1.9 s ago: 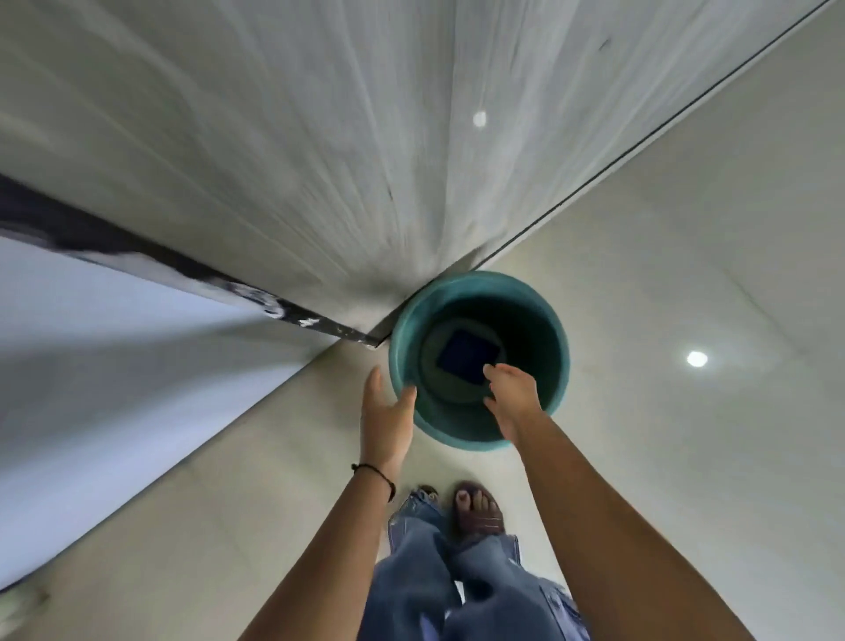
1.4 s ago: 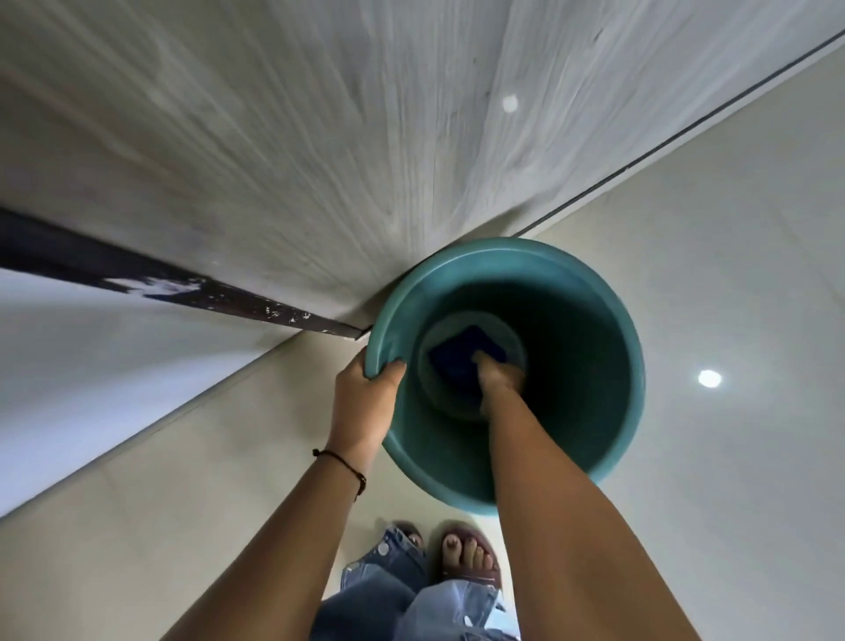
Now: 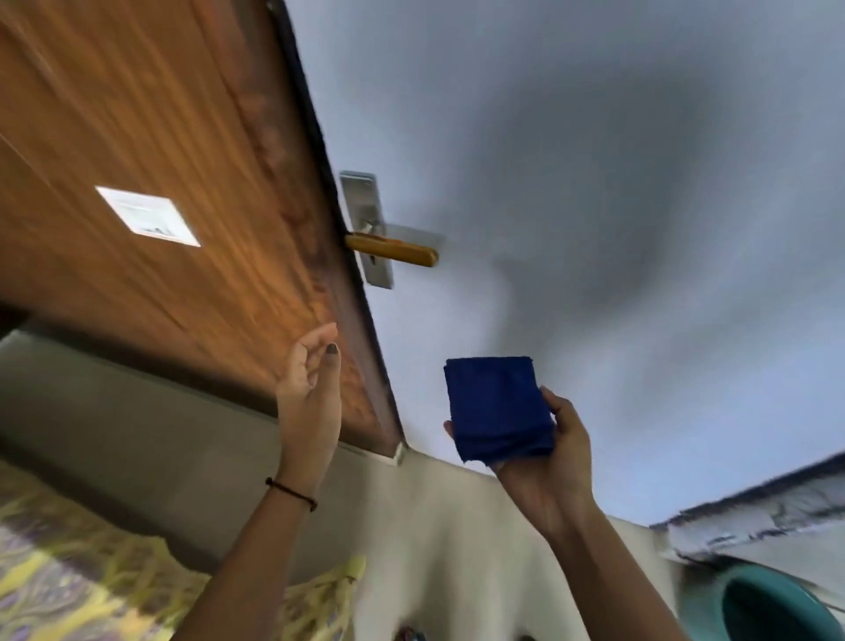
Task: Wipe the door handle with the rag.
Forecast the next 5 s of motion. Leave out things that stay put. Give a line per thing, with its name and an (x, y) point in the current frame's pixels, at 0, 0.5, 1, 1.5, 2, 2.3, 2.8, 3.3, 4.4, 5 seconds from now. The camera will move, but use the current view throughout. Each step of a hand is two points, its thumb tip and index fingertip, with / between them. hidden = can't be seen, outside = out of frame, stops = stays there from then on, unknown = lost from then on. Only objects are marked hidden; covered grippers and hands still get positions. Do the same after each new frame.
blue rag: (498, 408) (404, 331) (407, 298) (370, 254) (366, 247) (397, 263) (376, 270) (405, 298) (367, 257) (353, 257)
left hand: (335, 344)/(336, 326) (410, 337)/(402, 283) (386, 298)/(409, 281) (286, 182)/(289, 139) (291, 186)/(295, 144) (291, 185)/(294, 144) (291, 187)/(295, 146) (294, 189)/(295, 147) (292, 189)/(300, 155) (296, 194)/(305, 160)
right hand: (530, 393)/(491, 381) (410, 288)/(393, 282) (406, 300)/(400, 295) (348, 257)/(366, 227) (354, 239)/(368, 228) (397, 255)/(403, 241) (372, 259)/(383, 237) (412, 290)/(421, 281) (351, 264)/(361, 246) (341, 266)/(353, 252)

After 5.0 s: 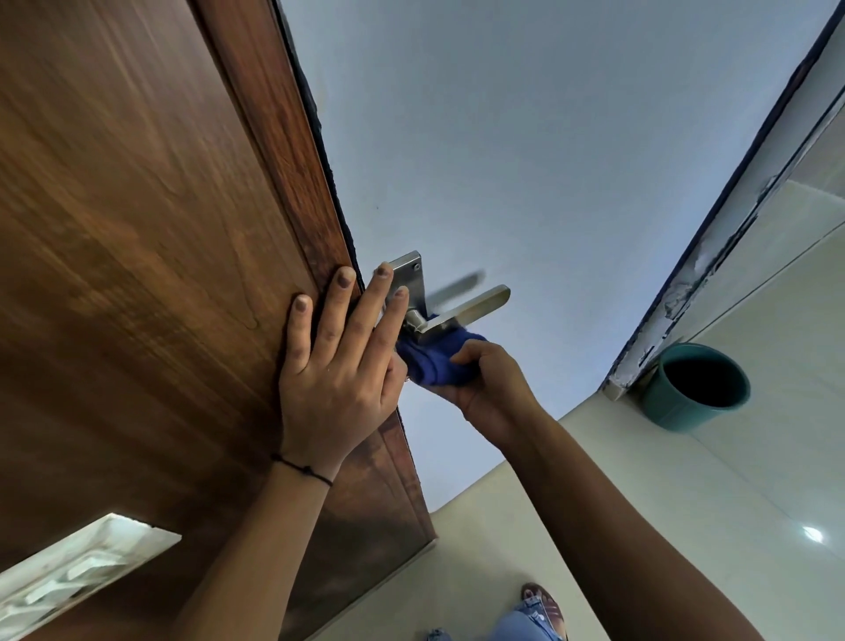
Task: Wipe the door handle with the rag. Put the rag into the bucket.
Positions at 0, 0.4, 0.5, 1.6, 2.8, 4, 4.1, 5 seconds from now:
blue rag: (437, 354) (491, 324) (529, 311) (414, 350) (467, 395) outside outside (731, 364)
left hand: (377, 326)/(389, 274) (381, 331)/(392, 279) (380, 333)/(394, 281) (372, 326)/(377, 276) (376, 329)/(392, 276) outside outside (729, 364)/(722, 361)
right hand: (448, 369)/(443, 346) (510, 343)/(483, 311) (547, 328)/(536, 301) (417, 370)/(430, 324) (476, 391)/(459, 370) outside outside (744, 370)/(742, 366)

